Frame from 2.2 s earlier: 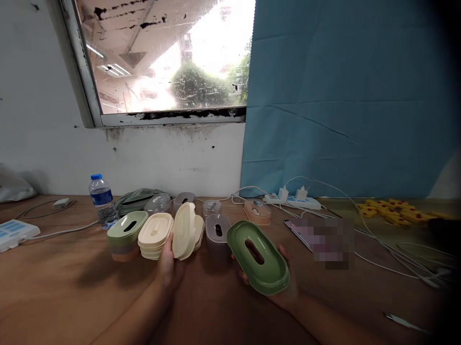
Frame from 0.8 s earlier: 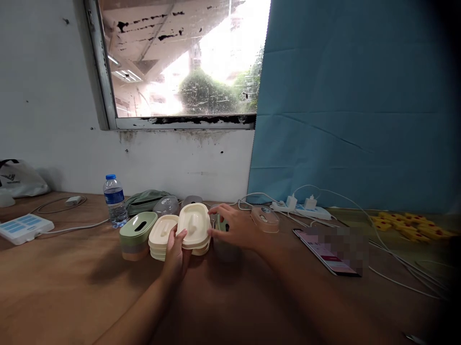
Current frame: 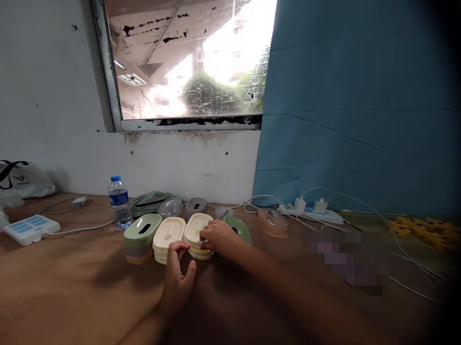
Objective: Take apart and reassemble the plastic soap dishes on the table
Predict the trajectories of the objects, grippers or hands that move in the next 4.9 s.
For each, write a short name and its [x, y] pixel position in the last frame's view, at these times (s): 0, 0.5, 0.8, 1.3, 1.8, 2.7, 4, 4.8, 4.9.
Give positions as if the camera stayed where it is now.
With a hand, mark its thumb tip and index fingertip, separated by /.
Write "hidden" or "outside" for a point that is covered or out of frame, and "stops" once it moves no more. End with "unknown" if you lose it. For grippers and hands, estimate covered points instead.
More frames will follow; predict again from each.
green slotted soap dish shell: [238, 231] [234, 239] [234, 235] [234, 234] [248, 237] [259, 235] [253, 237] [238, 235] [237, 234]
left hand: [193, 260]/[189, 248] [208, 265]/[217, 245] [218, 263]/[223, 239] [223, 268]/[222, 248] [248, 262]/[227, 242] [257, 260]/[229, 235] [253, 261]/[235, 227] [253, 291]/[253, 268] [251, 288]/[251, 267]
right hand: [202, 247]/[203, 242] [236, 261]/[227, 224] [239, 262]/[227, 231] [239, 255]/[226, 240] [244, 262]/[233, 246] [245, 258]/[237, 239] [250, 222]/[242, 218] [238, 219]/[233, 219] [238, 219]/[231, 219]

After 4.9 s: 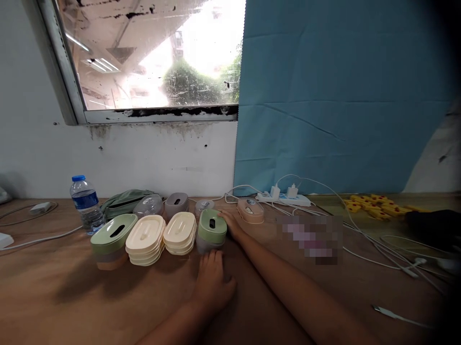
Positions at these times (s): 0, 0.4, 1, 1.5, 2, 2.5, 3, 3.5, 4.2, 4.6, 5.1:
gray slotted soap dish shell: [207, 246] [207, 246] [213, 255] [217, 248] [219, 246] [223, 239] [225, 238] [227, 239] [219, 243] [219, 243] [217, 248]
left hand: [228, 276]/[228, 256] [221, 273]/[223, 262] [217, 262]/[204, 243] [219, 259]/[202, 243] [220, 256]/[201, 239] [219, 254]/[203, 237] [218, 254]/[201, 234] [219, 257]/[207, 236] [218, 253]/[207, 238] [218, 251]/[207, 235] [214, 256]/[210, 240]
right hand: [217, 211]/[211, 211] [220, 217]/[215, 208] [220, 259]/[230, 211] [220, 251]/[223, 210] [223, 252]/[222, 216] [225, 247]/[220, 216] [228, 250]/[220, 220] [225, 248]/[223, 219] [227, 240]/[226, 216] [225, 240]/[223, 215] [223, 248]/[220, 219]

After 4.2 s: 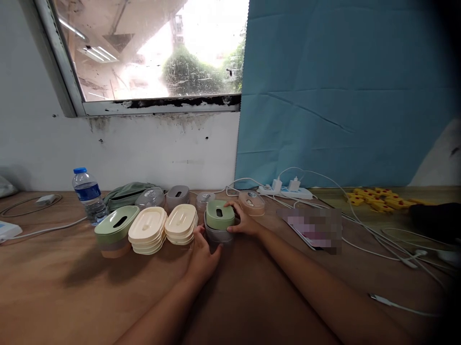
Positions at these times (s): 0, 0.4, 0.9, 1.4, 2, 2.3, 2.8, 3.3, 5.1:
gray slotted soap dish shell: [220, 234] [219, 234] [211, 237] stops
pink slotted soap dish shell: [252, 204] [252, 204] [252, 204] [250, 202] [249, 192] [237, 186] [213, 186] [165, 172] [255, 196]
clear soap dish lid: [252, 198] [252, 198] [252, 198] [250, 197] [252, 187] [245, 178] [238, 179] [233, 201] [232, 195]
left hand: [219, 244]/[208, 229] [219, 242]/[208, 226] [215, 247]/[211, 231] [219, 249]/[215, 235] [229, 254]/[227, 245] [242, 206]/[230, 190] [220, 180]/[221, 178] [157, 157]/[164, 160] [194, 177]/[184, 171]
right hand: [228, 232]/[226, 208] [225, 232]/[224, 207] [223, 239]/[221, 212] [235, 203]/[242, 189] [248, 201]/[261, 188] [243, 204]/[250, 175] [244, 192]/[239, 175] [227, 208]/[232, 196] [247, 201]/[263, 186]

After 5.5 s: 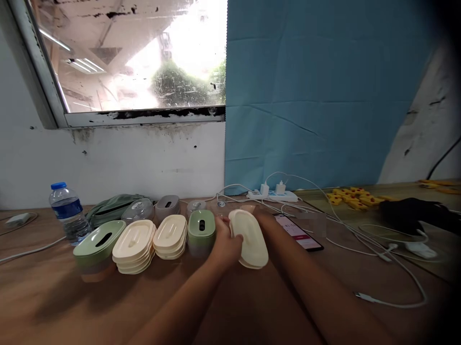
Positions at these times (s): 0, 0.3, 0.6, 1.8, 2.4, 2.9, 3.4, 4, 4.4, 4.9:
pink slotted soap dish shell: [247, 210] [249, 215] [251, 216] [251, 216] [251, 216] [251, 216] [251, 216] [251, 217] [252, 221] [250, 222]
cream soap dish tray: [249, 238] [251, 252] [245, 246] [229, 230] stops
left hand: [242, 237]/[231, 221] [251, 255]/[239, 240] [262, 274]/[267, 256] [200, 291]/[203, 293] [192, 276]/[190, 280] [190, 277]/[190, 280] [191, 271]/[190, 274] [189, 264]/[187, 269] [185, 266]/[185, 271] [240, 287]/[249, 277]
right hand: [249, 210]/[251, 207] [243, 211]/[259, 203] [249, 190]/[255, 188] [271, 275]/[278, 285] [264, 266]/[273, 277] [266, 262]/[276, 273] [265, 262]/[272, 272] [254, 229]/[248, 216] [258, 228]/[253, 226] [249, 232]/[250, 227]

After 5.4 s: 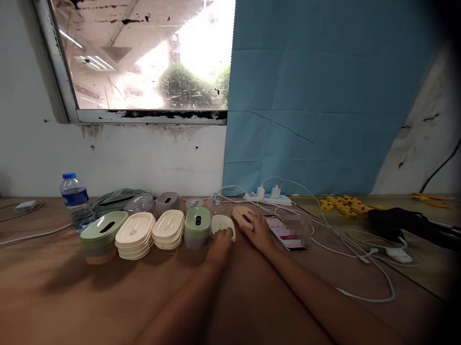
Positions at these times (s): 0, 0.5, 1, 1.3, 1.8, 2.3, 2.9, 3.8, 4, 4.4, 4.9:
pink slotted soap dish shell: [245, 218] [246, 222] [233, 260] [230, 261] [224, 258] [223, 259] [226, 268] [222, 265] [220, 263] [216, 265] [218, 270]
clear soap dish lid: [218, 201] [218, 201] [218, 201] [218, 201] [218, 201] [218, 201] [218, 201] [219, 203] [218, 203] [224, 197] [218, 264]
cream soap dish tray: [223, 227] [232, 269] [228, 283] [229, 281] [225, 277] [224, 282] [226, 287] [226, 287] [227, 286] [225, 289] [222, 291]
left hand: [230, 241]/[234, 239] [210, 282]/[216, 273] [218, 290]/[207, 247] [213, 286]/[204, 244] [217, 280]/[210, 243] [211, 280]/[205, 245] [216, 295]/[213, 259] [213, 296]/[211, 262] [211, 296]/[210, 261] [207, 295]/[205, 250] [202, 296]/[199, 238]
right hand: [243, 225]/[248, 212] [252, 231]/[252, 214] [252, 279]/[237, 240] [248, 283]/[233, 239] [241, 281]/[231, 239] [240, 283]/[229, 241] [246, 294]/[230, 258] [215, 214]/[217, 203] [207, 210]/[216, 201] [219, 206]/[229, 190] [241, 295]/[227, 247]

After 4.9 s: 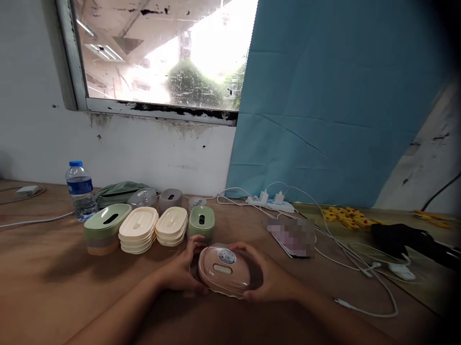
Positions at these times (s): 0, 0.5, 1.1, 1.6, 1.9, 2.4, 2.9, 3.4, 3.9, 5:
green slotted soap dish shell: [201, 221] [201, 221] [201, 221] [201, 221] [201, 221] [201, 221] [201, 221] [201, 221] [201, 221] [228, 242]
pink slotted soap dish shell: [224, 272] [222, 270] [226, 270] [227, 270] [227, 271] [249, 220] [240, 214] stops
clear soap dish lid: [225, 265] [223, 265] [226, 266] [227, 266] [228, 267] [251, 216] [241, 209] stops
left hand: [206, 296]/[204, 238] [207, 296]/[211, 254] [211, 287]/[210, 256] [211, 287]/[211, 251] [210, 286]/[214, 256] [187, 243]/[193, 244] [191, 246]/[194, 253] [193, 248]/[189, 261] [193, 249]/[186, 261] [193, 247]/[183, 259]
right hand: [246, 298]/[233, 249] [241, 294]/[225, 252] [240, 300]/[227, 255] [239, 302]/[228, 255] [239, 303]/[225, 253] [246, 233]/[260, 216] [234, 215]/[246, 208] [227, 218]/[231, 213] [204, 235]/[202, 229] [231, 264]/[231, 256]

